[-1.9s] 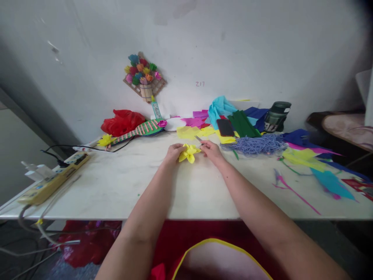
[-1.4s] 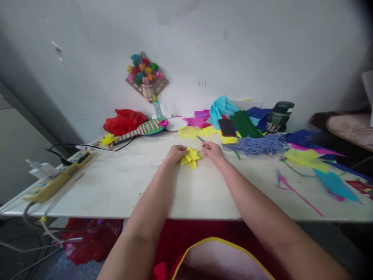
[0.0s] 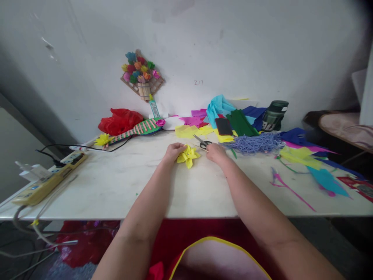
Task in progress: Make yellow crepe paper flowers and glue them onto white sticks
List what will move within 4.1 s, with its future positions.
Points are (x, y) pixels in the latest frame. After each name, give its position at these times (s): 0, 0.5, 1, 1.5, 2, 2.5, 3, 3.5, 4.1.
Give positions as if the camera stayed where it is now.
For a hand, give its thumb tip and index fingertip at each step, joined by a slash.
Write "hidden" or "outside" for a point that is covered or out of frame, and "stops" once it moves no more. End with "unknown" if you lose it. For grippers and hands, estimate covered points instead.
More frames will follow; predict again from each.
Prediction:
yellow crepe paper flower: (188, 156) (190, 159) (189, 158) (191, 159) (191, 161) (184, 152) stops
left hand: (188, 147)/(186, 148) (190, 153)/(188, 151) (189, 151)/(188, 152) (191, 150)/(192, 151) (192, 151)/(192, 152) (179, 142)/(178, 143) (130, 144)/(128, 142) (82, 161)/(80, 160) (96, 157)/(92, 157)
right hand: (209, 154)/(207, 152) (203, 142)/(204, 149) (201, 145)/(201, 149) (198, 149)/(201, 153) (197, 149)/(194, 148) (202, 145)/(202, 147) (154, 143)/(154, 145) (105, 157)/(103, 154) (114, 158)/(113, 157)

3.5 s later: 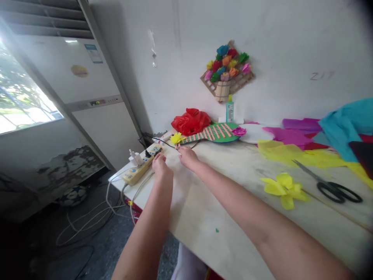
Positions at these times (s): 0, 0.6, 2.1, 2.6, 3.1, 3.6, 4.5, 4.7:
white corded hot glue gun: (164, 139) (164, 139) (164, 139) (164, 139) (164, 139) (164, 139) (180, 150) (179, 149)
left hand: (163, 156)/(161, 153) (173, 155)/(169, 153) (185, 160)/(193, 155) (200, 166)/(208, 163) (185, 154)/(186, 151) (178, 154)/(176, 152) (184, 150)/(182, 151) (183, 150)/(180, 151)
right hand: (180, 156)/(178, 152) (185, 159)/(184, 157) (195, 136)/(196, 131) (197, 141)/(195, 133) (189, 151)/(191, 150) (186, 157)/(185, 155) (200, 165)/(198, 164) (197, 166)/(196, 167)

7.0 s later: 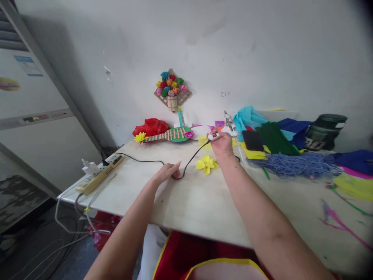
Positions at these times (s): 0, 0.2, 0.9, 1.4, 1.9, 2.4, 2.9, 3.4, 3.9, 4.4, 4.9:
yellow crepe paper flower: (206, 163) (206, 163) (206, 163) (206, 163) (206, 163) (206, 163) (206, 163) (209, 167) (209, 167) (198, 157) (201, 158)
white corded hot glue gun: (228, 127) (240, 127) (242, 131) (239, 136) (230, 145) (225, 148) (222, 151) (221, 150) (221, 150) (222, 147) (219, 149)
left hand: (180, 163)/(179, 176) (180, 173)/(174, 179) (184, 157)/(179, 168) (186, 167)/(182, 180) (193, 157)/(191, 163) (195, 156)/(195, 159) (198, 164)/(197, 157) (202, 169)/(203, 160) (204, 163)/(203, 165) (191, 157)/(191, 158) (196, 158)/(195, 157)
right hand: (218, 132)/(220, 132) (229, 132)/(231, 133) (234, 133)/(232, 136) (237, 136)/(232, 142) (221, 154)/(221, 151) (218, 156)/(219, 152) (215, 157)/(217, 156) (214, 156)/(214, 155) (213, 157)/(213, 156) (215, 153)/(216, 154) (211, 154)/(213, 154)

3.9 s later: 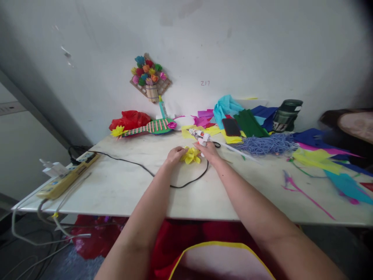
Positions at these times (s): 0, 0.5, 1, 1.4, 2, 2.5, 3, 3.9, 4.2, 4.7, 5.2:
yellow crepe paper flower: (192, 156) (180, 147) (183, 148) (184, 147) (189, 150) (189, 153) (186, 149) (178, 145) stops
left hand: (186, 151)/(186, 154) (174, 147)/(174, 148) (178, 148)/(178, 147) (180, 147)/(178, 146) (183, 147)/(182, 143) (185, 151)/(187, 149) (187, 149)/(184, 146) (174, 143)/(176, 142) stops

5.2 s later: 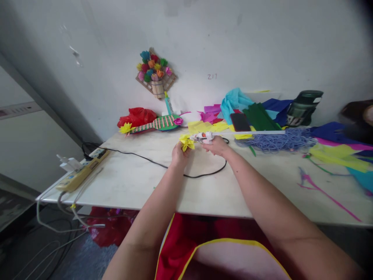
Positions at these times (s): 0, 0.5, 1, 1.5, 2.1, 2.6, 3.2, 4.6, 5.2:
white corded hot glue gun: (204, 137) (204, 137) (204, 138) (205, 137) (208, 133) (204, 131) (203, 131) (211, 132) (216, 130)
left hand: (182, 142)/(184, 140) (182, 142)/(184, 140) (183, 141)/(185, 139) (182, 142)/(184, 139) (183, 141)/(179, 139) (207, 144)/(212, 154) (209, 151)/(210, 158) (182, 150)/(178, 149) (184, 143)/(181, 143)
right hand: (202, 146)/(204, 147) (202, 146)/(202, 142) (202, 146)/(201, 141) (202, 145)/(203, 144) (203, 141)/(204, 142) (206, 138)/(206, 129) (211, 137)/(208, 125) (207, 139)/(207, 139) (209, 136)/(210, 135)

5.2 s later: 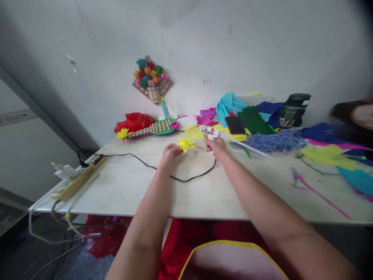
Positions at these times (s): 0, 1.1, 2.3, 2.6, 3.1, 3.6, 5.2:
yellow crepe paper flower: (185, 145) (193, 149) (193, 150) (194, 152) (194, 155) (194, 156) (185, 150)
white corded hot glue gun: (211, 133) hidden (210, 132) (208, 133) (206, 134) (205, 134) (200, 140)
left hand: (180, 147)/(177, 147) (183, 148)/(186, 146) (188, 154)/(187, 140) (185, 147)/(189, 143) (188, 154)/(192, 147) (191, 155)/(192, 148) (180, 148)/(182, 143)

